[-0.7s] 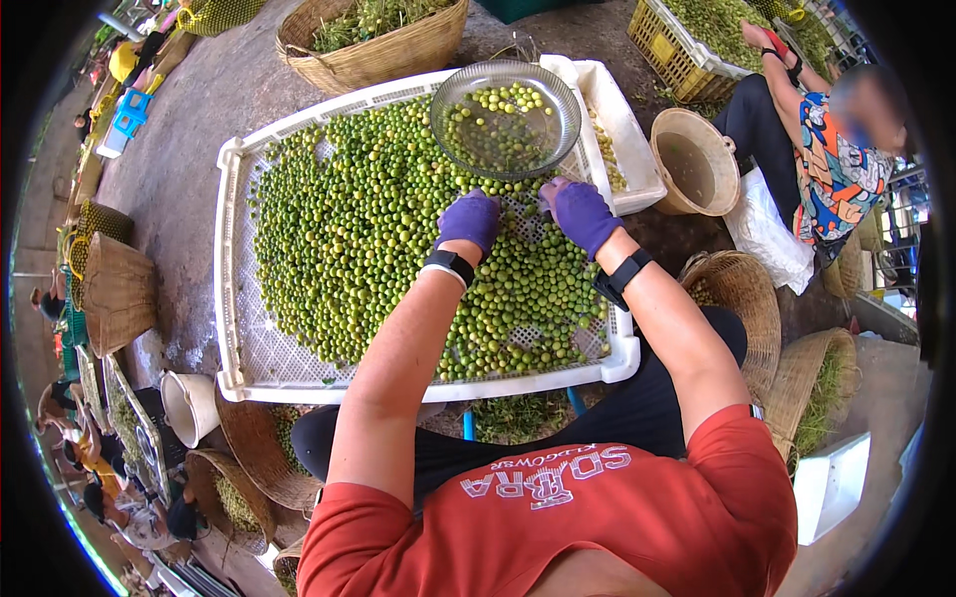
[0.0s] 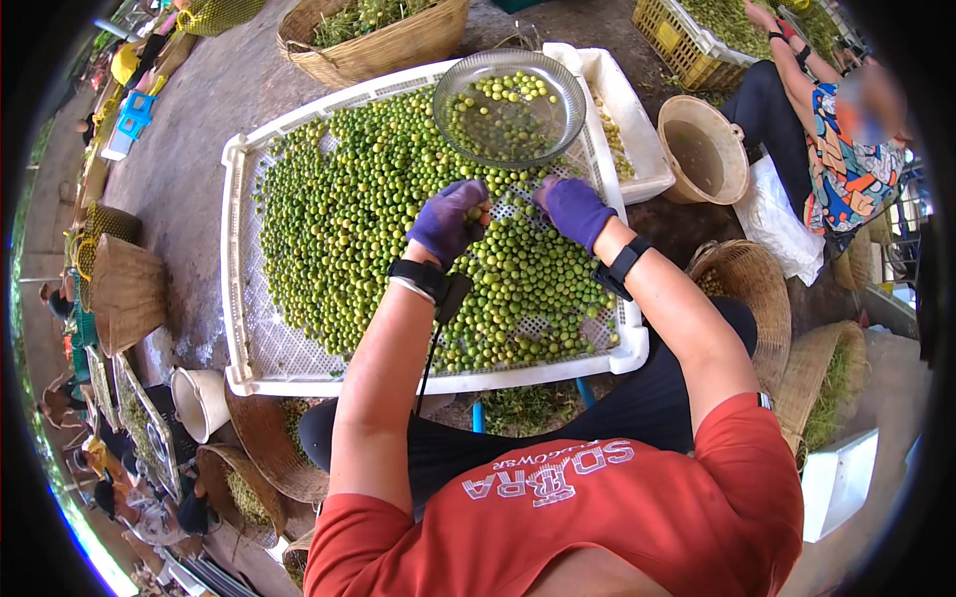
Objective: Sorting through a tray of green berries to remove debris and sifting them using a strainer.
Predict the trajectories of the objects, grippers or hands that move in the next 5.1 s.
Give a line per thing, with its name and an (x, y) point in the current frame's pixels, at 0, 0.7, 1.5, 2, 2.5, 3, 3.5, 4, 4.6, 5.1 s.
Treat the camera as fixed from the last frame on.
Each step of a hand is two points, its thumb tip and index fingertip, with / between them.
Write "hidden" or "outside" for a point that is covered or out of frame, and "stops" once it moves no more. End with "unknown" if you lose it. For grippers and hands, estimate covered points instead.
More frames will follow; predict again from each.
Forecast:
handful of green berries: (476, 215) (460, 224) (443, 233) (444, 240) (445, 246) (448, 235) (451, 225) hidden hidden hidden
left hand: (475, 183)/(484, 195) (498, 227)/(496, 219) (456, 215)/(454, 210) (474, 242)/(470, 235) (451, 216)/(455, 221) (469, 219)/(468, 216) (453, 202)/(459, 208) (492, 241)/(485, 234) (462, 207)/(458, 202) (467, 240)/(463, 232)
right hand: (549, 201)/(548, 202) (550, 180)/(548, 180) (529, 217)/(526, 217) (526, 229)/(524, 223) (497, 199)/(492, 198) (503, 200)/(501, 199) (537, 156)/(534, 135) (507, 219)/(504, 216) (500, 215)/(500, 213) (485, 194)/(484, 194)

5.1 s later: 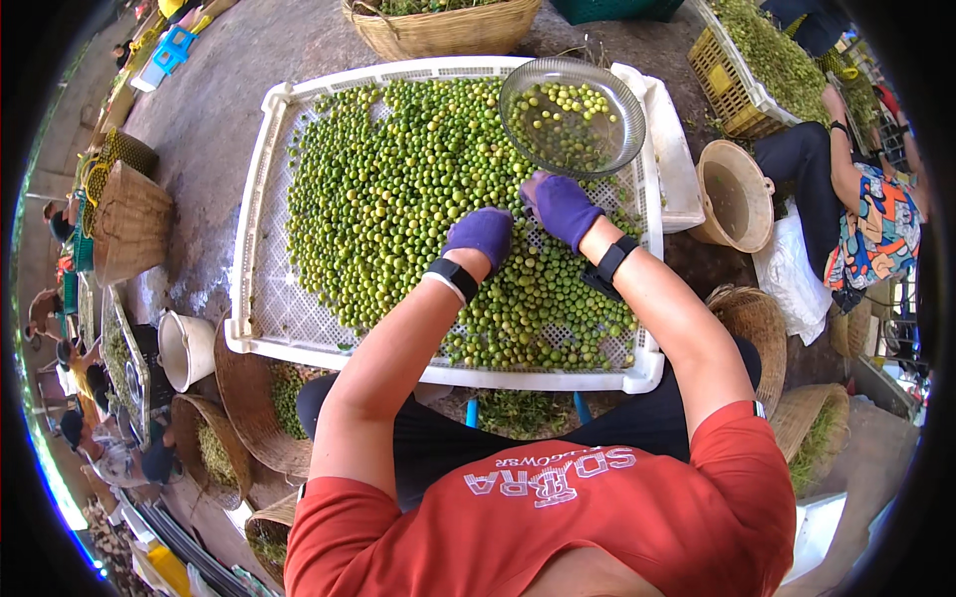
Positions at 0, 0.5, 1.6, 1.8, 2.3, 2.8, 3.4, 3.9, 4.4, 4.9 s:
handful of green berries: hidden (467, 210) (474, 205) (475, 204) (476, 214) (555, 124) hidden hidden hidden hidden
left hand: (505, 236)/(501, 228) (483, 201)/(485, 197) (494, 210)/(498, 204) (470, 174)/(476, 184) (477, 191)/(482, 193) (559, 97)/(559, 103) (427, 148)/(457, 162) (462, 263)/(459, 246) (491, 261)/(490, 258) (485, 246)/(480, 245)
right hand: (531, 195)/(529, 194) (515, 189)/(514, 191) (539, 248)/(540, 244) (533, 248)/(536, 243) (520, 259)/(523, 257) (503, 263)/(508, 260) (528, 248)/(528, 252) (544, 195)/(544, 192) (520, 255)/(522, 257) (583, 226)/(592, 217)

